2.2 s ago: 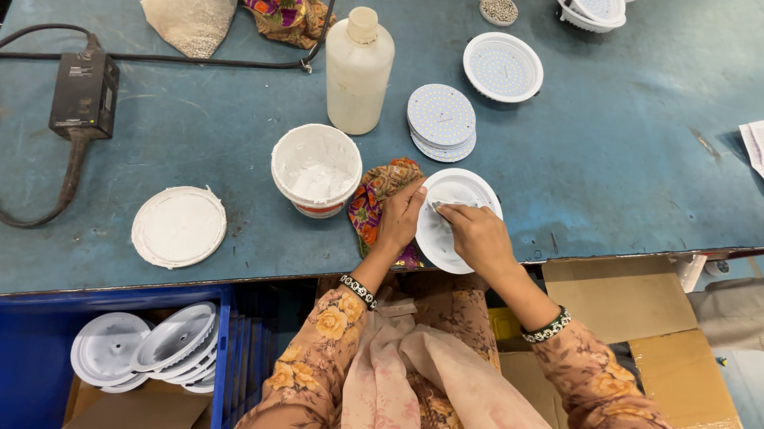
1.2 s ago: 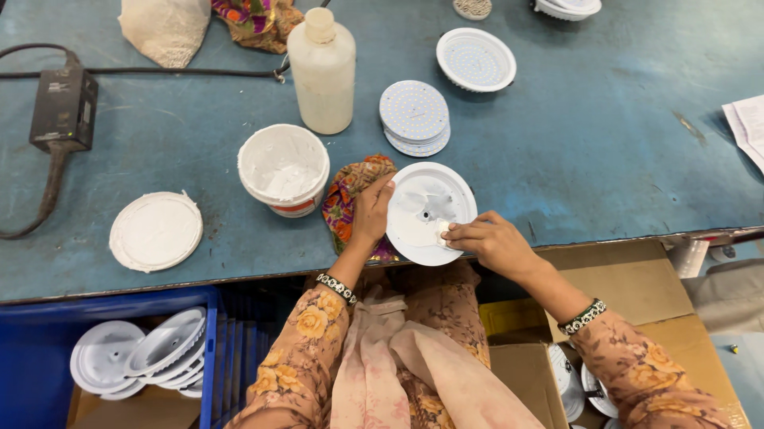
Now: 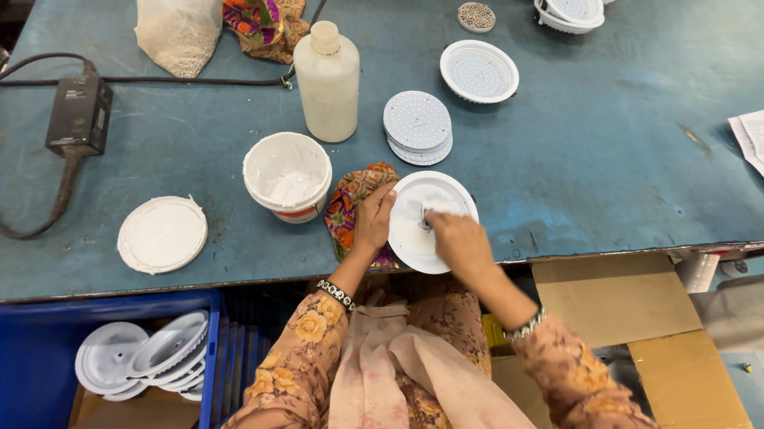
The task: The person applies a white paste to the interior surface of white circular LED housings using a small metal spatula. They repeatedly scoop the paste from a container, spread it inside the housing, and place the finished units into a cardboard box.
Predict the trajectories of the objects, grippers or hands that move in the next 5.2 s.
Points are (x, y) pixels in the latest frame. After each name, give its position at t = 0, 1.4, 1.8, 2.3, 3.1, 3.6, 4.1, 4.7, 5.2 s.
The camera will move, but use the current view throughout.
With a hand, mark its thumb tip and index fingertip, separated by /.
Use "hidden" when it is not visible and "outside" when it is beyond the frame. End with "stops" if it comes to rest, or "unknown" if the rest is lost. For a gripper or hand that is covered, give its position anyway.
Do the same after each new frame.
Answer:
small metal spatula: (427, 219) (442, 241) (449, 212) (438, 241) (465, 219) (496, 223) (496, 226) (462, 251) (448, 283)
round LED board with metal back: (417, 119) (417, 119) (417, 119) (417, 119) (417, 119) (421, 123) (415, 125) (420, 232) (402, 234)
left hand: (391, 193)/(398, 187) (391, 192)/(398, 186) (390, 193)/(397, 185) (393, 194)/(398, 187) (393, 193)/(398, 186) (447, 155)/(432, 110) (451, 140)/(426, 90) (395, 201)/(429, 180) (369, 205)/(400, 189)
right hand: (440, 229)/(429, 219) (459, 255)/(442, 242) (456, 215)/(446, 207) (450, 249)/(436, 241) (489, 226)/(472, 224) (500, 227)/(498, 219) (501, 231)/(496, 223) (468, 260)/(463, 244) (462, 291)/(448, 277)

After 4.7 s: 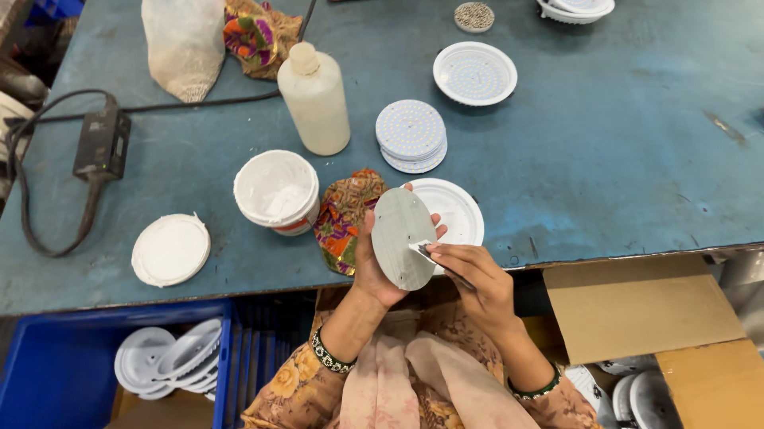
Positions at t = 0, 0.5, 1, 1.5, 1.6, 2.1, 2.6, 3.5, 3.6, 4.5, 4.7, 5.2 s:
small metal spatula: (437, 259) (424, 291) (433, 237) (274, 189) (281, 196) (301, 192) (301, 168) (297, 234) (292, 241) (337, 250) (322, 276) (361, 261)
round LED board with metal back: (403, 238) (387, 241) (368, 266) (299, 274) (305, 264) (309, 254) (315, 253) (309, 261) (312, 264) (320, 280) (325, 280) (339, 278)
left hand: (364, 210)/(408, 186) (341, 215)/(382, 196) (310, 246)/(368, 227) (229, 273)/(299, 243) (238, 261)/(308, 233) (239, 252)/(309, 221) (249, 251)/(315, 221) (247, 258)/(304, 227) (251, 262)/(305, 231) (261, 294)/(310, 225) (274, 292)/(316, 226) (314, 313)/(328, 226)
right hand: (445, 268)/(437, 252) (440, 299)/(422, 286) (445, 251)/(436, 235) (282, 184)/(270, 183) (284, 191)/(270, 197) (306, 183)/(300, 198) (316, 163)/(302, 162) (322, 235)/(307, 226) (321, 248)/(299, 238) (358, 257)/(343, 244) (344, 289)/(332, 278) (366, 265)/(366, 250)

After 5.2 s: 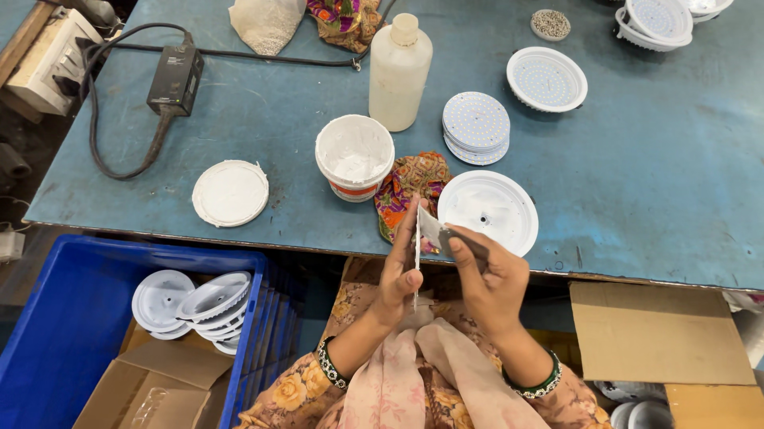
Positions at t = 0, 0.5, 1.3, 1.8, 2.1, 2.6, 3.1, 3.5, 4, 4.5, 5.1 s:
small metal spatula: (449, 237) (420, 255) (436, 293) (440, 288) (478, 272) (454, 245) (452, 295) (462, 224) (486, 268) (469, 275) (460, 277)
round LED board with metal back: (418, 250) (409, 249) (410, 247) (425, 247) (427, 246) (440, 252) (427, 235) (448, 239) (453, 240) (460, 245) (450, 248)
left hand: (412, 275)/(414, 199) (390, 239)/(409, 206) (366, 215)/(420, 212) (380, 214)/(435, 212) (383, 219)/(433, 208) (404, 227)/(442, 207) (393, 213)/(424, 193) (411, 215)/(449, 195) (414, 216)/(450, 195) (419, 222)/(459, 199) (414, 215)/(458, 202)
right hand: (455, 242)/(454, 228) (432, 269)/(431, 253) (448, 307)/(448, 297) (463, 302)/(455, 293) (501, 276)/(492, 266) (472, 261)/(467, 249) (486, 309)/(473, 293) (488, 239)/(479, 224) (512, 284)/(502, 266) (484, 301)/(481, 284) (487, 300)/(474, 288)

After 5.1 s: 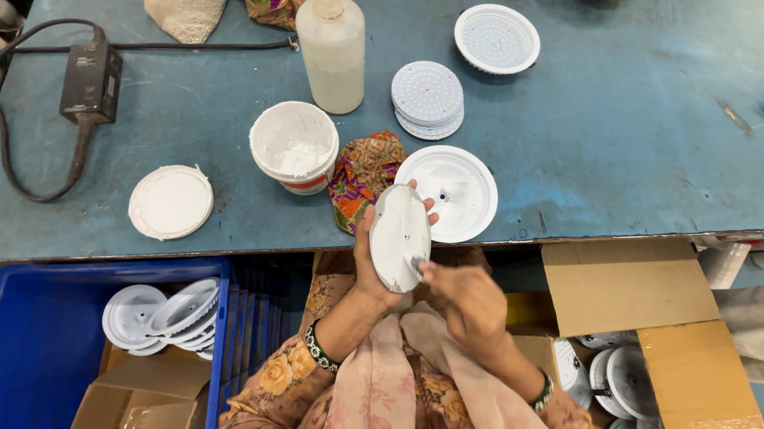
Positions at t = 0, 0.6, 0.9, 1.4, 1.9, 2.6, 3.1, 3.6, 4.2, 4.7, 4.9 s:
small metal spatula: (418, 265) (438, 246) (480, 253) (575, 250) (573, 243) (594, 256) (577, 240) (515, 207) (532, 226) (464, 179) (417, 172)
white round LED housing: (446, 194) (446, 194) (446, 194) (446, 194) (455, 188) (547, 68) (483, 32) (483, 43) stops
round LED board with metal back: (400, 238) (406, 232) (414, 199) (446, 192) (448, 188) (543, 72) (482, 33) (482, 40) stops
left hand: (364, 206)/(413, 184) (368, 200)/(411, 175) (394, 182)/(414, 145) (480, 211)/(465, 168) (449, 246)/(464, 224) (520, 118)/(531, 111) (507, 78)/(504, 55) (395, 210)/(379, 171) (492, 245)/(492, 232) (456, 203)/(452, 201) (415, 197)/(410, 195)
right hand: (448, 284)/(432, 275) (466, 267)/(448, 249) (507, 278)/(501, 259) (594, 258)/(591, 250) (596, 251)/(593, 248) (610, 263)/(607, 256) (578, 210)/(570, 203) (534, 208)/(527, 202) (547, 240)/(544, 233) (580, 289)/(567, 277) (565, 347)/(580, 339)

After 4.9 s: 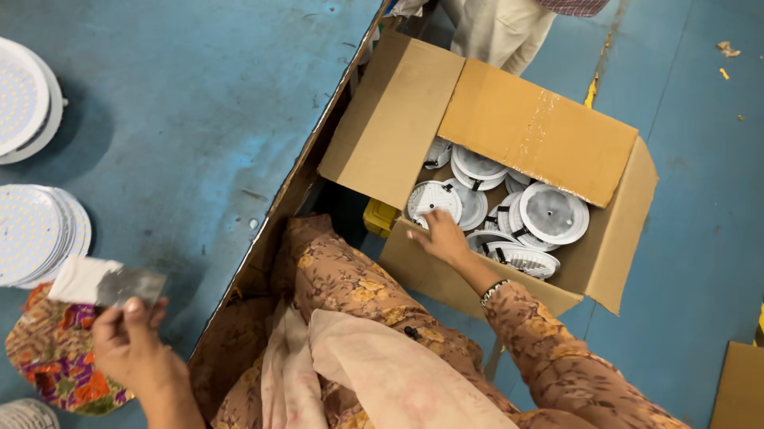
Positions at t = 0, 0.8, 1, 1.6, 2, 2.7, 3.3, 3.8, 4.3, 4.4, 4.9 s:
small metal spatula: (107, 284) (115, 281) (126, 276) (82, 324) (82, 338) (105, 337) (116, 309) (160, 264) (174, 266) stops
white round LED housing: (554, 213) (555, 197) (523, 200) (148, 231) (188, 213) (197, 214) (200, 211) (199, 201) (162, 239) stops
colourful patterned rag: (62, 354) (62, 354) (62, 354) (62, 354) (62, 354) (62, 354) (62, 354) (62, 354) (93, 310) outside outside
left hand: (139, 302)/(135, 304) (140, 305)/(133, 312) (150, 295)/(146, 301) (102, 346)/(98, 345) (102, 357)/(99, 357) (117, 356)/(115, 356) (111, 339)/(101, 333) (182, 298)/(158, 284) (98, 308)/(75, 305) outside/(12, 358) outside/(30, 367)
right hand: (407, 232)/(411, 213) (532, 209)/(536, 203) (513, 220)/(521, 215) (241, 249)/(219, 244) (230, 156)/(233, 166) (232, 156)/(226, 159) (227, 154)/(223, 158) (231, 148)/(227, 151) (127, 233)/(117, 200) (54, 316)/(32, 261) outside

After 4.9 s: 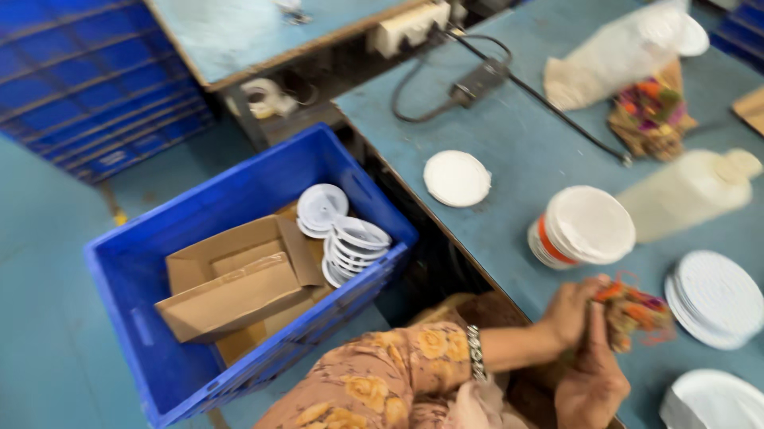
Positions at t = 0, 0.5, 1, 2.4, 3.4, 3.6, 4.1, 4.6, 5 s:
colourful patterned rag: (629, 312) (661, 378) (657, 354) (651, 392) (672, 392) (676, 386) (586, 339) (631, 322) (690, 339)
left hand: (601, 277)/(619, 303) (640, 360)/(677, 331) (604, 288)/(681, 290) (589, 332)/(656, 343) outside/(627, 416) (576, 398)/(597, 392) (576, 342)/(591, 344) (626, 324)/(648, 283) (696, 400)/(693, 397)
right hand: (625, 385)/(597, 312) (690, 408)/(658, 354) (658, 366)/(627, 325) (664, 403)/(654, 377) (660, 393)/(643, 393) (686, 399)/(663, 383) (562, 420)/(587, 357) outside outside

